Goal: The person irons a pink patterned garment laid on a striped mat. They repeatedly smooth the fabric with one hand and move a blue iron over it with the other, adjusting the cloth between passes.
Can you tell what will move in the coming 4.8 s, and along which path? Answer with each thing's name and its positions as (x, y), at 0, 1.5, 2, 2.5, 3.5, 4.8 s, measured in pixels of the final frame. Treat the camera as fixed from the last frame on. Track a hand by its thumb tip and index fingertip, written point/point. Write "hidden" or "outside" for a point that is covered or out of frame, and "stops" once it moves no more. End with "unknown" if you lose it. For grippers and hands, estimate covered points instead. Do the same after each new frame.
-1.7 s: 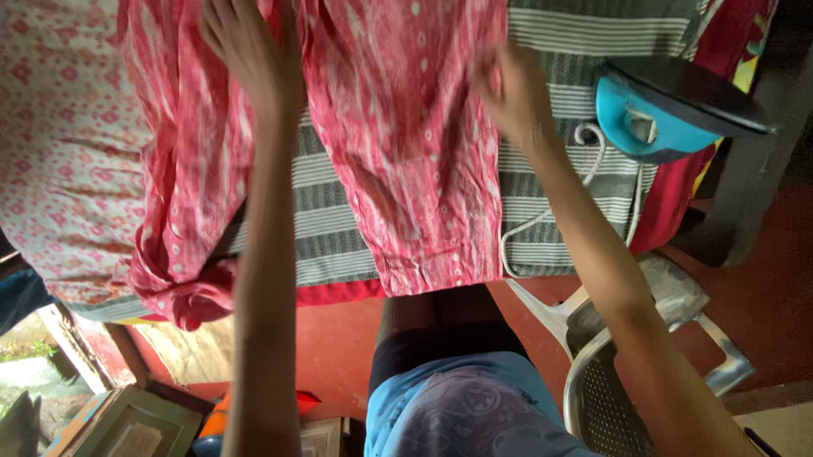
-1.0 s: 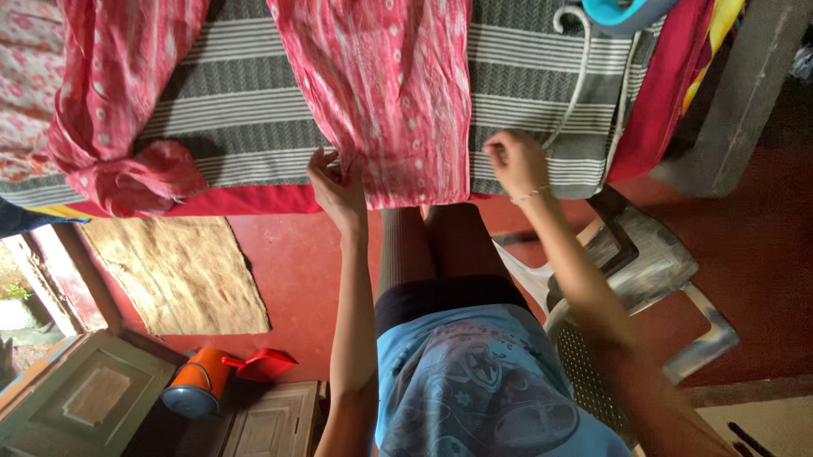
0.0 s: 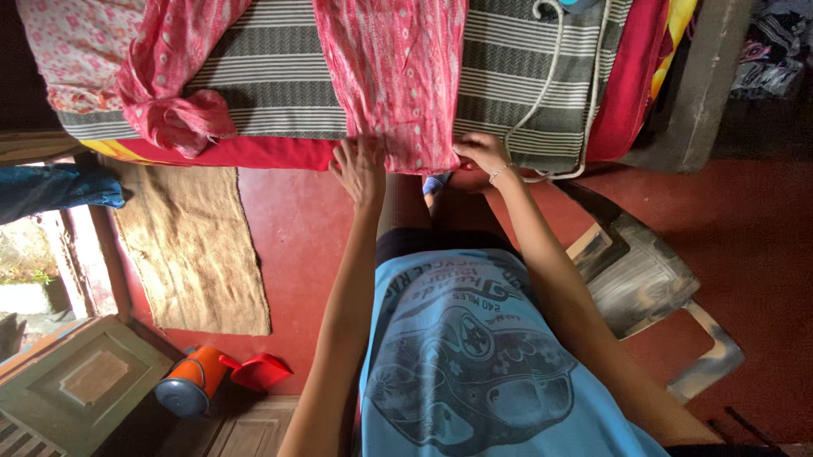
pink patterned trousers: (391, 53) (393, 58) (388, 54) (392, 56) (386, 68) (396, 29)
left hand: (380, 144)/(365, 139) (358, 151)/(357, 153) (348, 156)/(339, 156) (349, 142)/(342, 142) (356, 145)/(347, 139) (459, 149)/(466, 118)
right hand: (457, 148)/(457, 144) (449, 130)/(450, 130) (459, 130)/(461, 131) (459, 140)/(462, 137) (456, 142)/(456, 138) (568, 25)/(610, 9)

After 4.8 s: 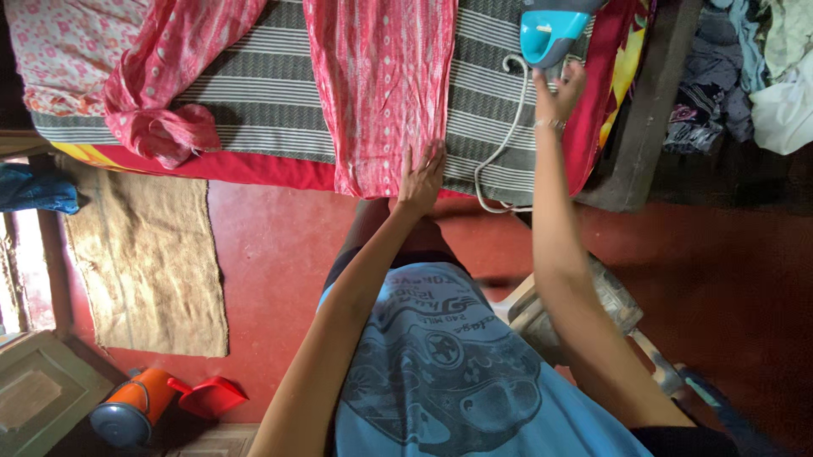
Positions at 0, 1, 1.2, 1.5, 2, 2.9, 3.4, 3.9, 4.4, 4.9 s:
pink patterned trousers: (379, 63) (374, 33) (374, 36) (373, 27) (374, 22) (383, 15) (383, 29) (395, 18) stops
blue clothes iron: (554, 28) (474, 134) (455, 137) (446, 133) (443, 106) (470, 130) (525, 144) (510, 132) (495, 70) (488, 77)
left hand: (436, 177)/(443, 148) (401, 66)/(398, 48) (356, 90)/(343, 77) (335, 102)/(326, 100) (329, 100)/(322, 100) (365, 98)/(360, 98) (454, 109)/(454, 87) (428, 64)/(433, 53) (339, 57)/(326, 53) (319, 49)/(312, 53)
right hand: (536, 71)/(572, 59) (473, 142)/(472, 150) (449, 140)/(453, 152) (440, 126)/(446, 146) (440, 92)/(447, 120) (478, 115)/(478, 132) (539, 136)/(533, 152) (517, 121)/(513, 136) (489, 56)/(499, 76) (484, 62)/(491, 84)

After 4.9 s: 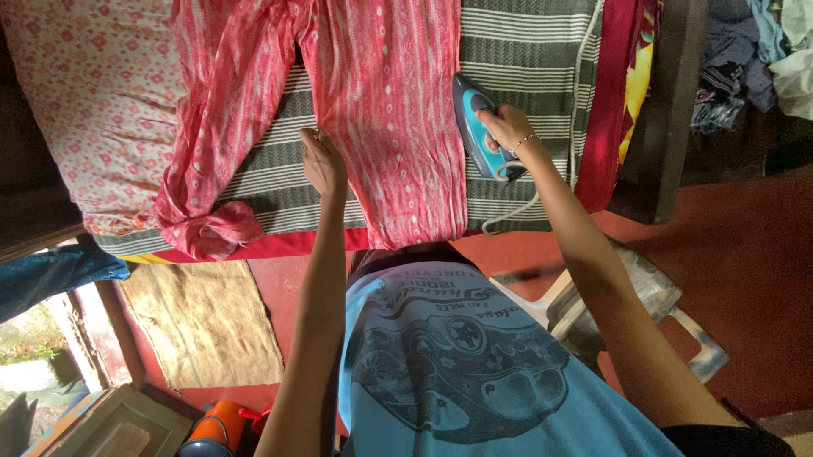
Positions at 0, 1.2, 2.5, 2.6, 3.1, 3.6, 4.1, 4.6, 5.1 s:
pink patterned trousers: (384, 86) (382, 79) (376, 90) (376, 90) (378, 97) (384, 102) (388, 118) (382, 110) (375, 87)
blue clothes iron: (484, 127) (454, 135) (442, 152) (448, 182) (443, 138) (456, 156) (485, 211) (532, 98) (539, 106)
left hand: (322, 131)/(315, 134) (324, 131)/(317, 136) (363, 193)/(353, 168) (363, 195)/(352, 171) (371, 211)/(354, 180) (369, 216)/(353, 186) (371, 220)/(357, 193) (374, 224)/(357, 197) (350, 190)/(323, 173)
right hand: (478, 113)/(488, 130) (455, 114)/(461, 136) (438, 135)/(448, 158) (442, 165)/(448, 178) (439, 121)/(450, 146) (451, 135)/(464, 159) (476, 197)/(485, 207) (523, 136)/(534, 112) (519, 145)/(527, 119)

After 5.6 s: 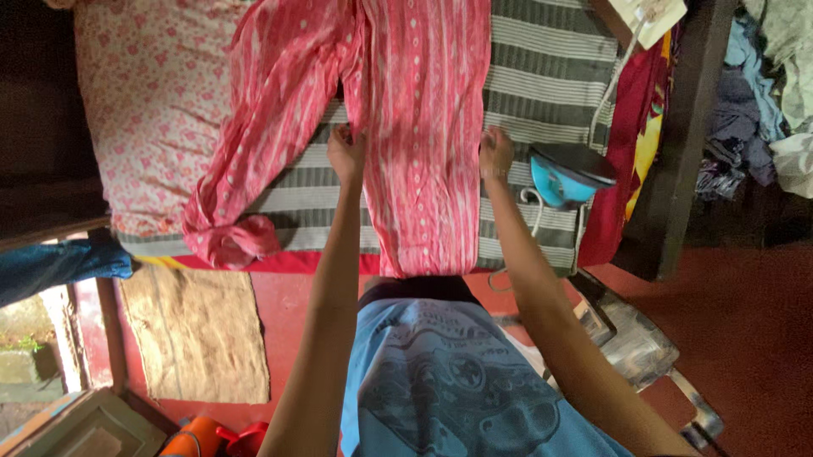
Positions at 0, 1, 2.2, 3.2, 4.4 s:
pink patterned trousers: (413, 108) (411, 102) (419, 193) (413, 184) (409, 189)
right hand: (484, 131)/(488, 125) (485, 52)/(487, 55) (459, 234)/(462, 235) (455, 238)/(460, 239) (457, 240)/(462, 241)

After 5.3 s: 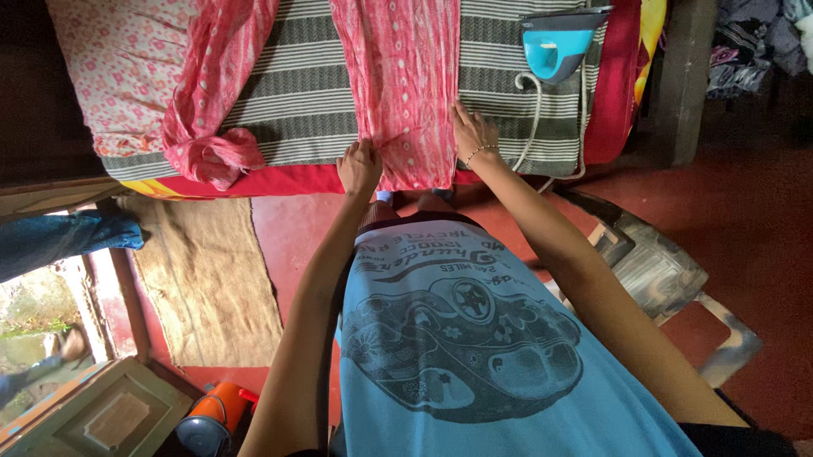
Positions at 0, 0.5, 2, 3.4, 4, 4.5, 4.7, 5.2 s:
pink patterned trousers: (400, 57) (396, 48) (398, 37) (395, 52) (399, 42) (399, 42) (397, 37) (399, 29)
blue clothes iron: (560, 43) (560, 43) (560, 43) (470, 163) (472, 153) (476, 156) (482, 153) (461, 107)
left hand: (375, 150)/(366, 146) (449, 167)/(443, 126) (445, 165)/(452, 124) (407, 169)/(401, 131) (403, 173)/(401, 134) (403, 175)/(402, 134) (403, 174)/(402, 133) (401, 171)/(397, 141)
right hand: (458, 148)/(453, 103) (459, 141)/(458, 104) (465, 145)/(461, 107) (462, 150)/(477, 172) (463, 139)/(477, 162) (466, 145)/(480, 162) (472, 140)/(482, 158) (459, 82)/(465, 108)

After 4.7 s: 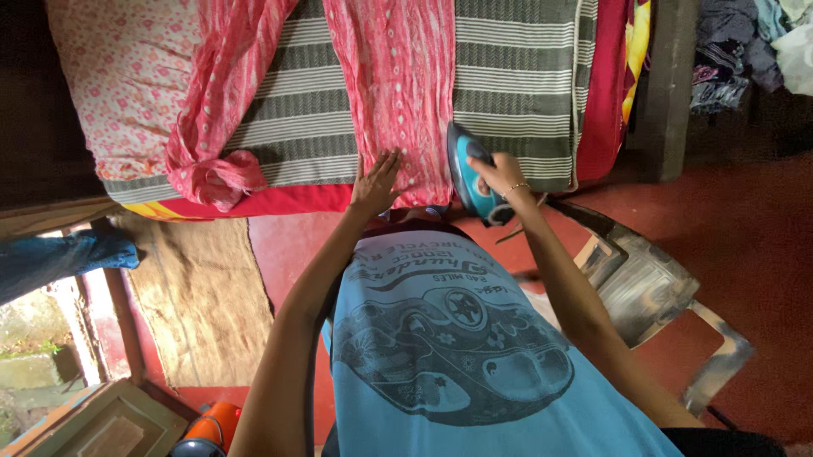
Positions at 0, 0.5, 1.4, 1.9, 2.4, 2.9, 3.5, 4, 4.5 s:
pink patterned trousers: (394, 63) (396, 57) (402, 54) (400, 43) stops
blue clothes iron: (476, 173) (456, 128) (464, 107) (463, 111) (464, 131) (469, 52) (450, 60) (442, 93) (433, 46)
left hand: (401, 193)/(399, 154) (399, 190)/(394, 162) (392, 186)/(381, 151) (374, 190)/(340, 146) stops
right hand: (468, 161)/(477, 177) (453, 105)/(460, 130) (462, 90)/(473, 112) (461, 86)/(477, 102) (459, 113)/(473, 132) (465, 26)/(482, 47) (441, 38)/(463, 42) (431, 77)/(453, 85) (421, 24)/(440, 42)

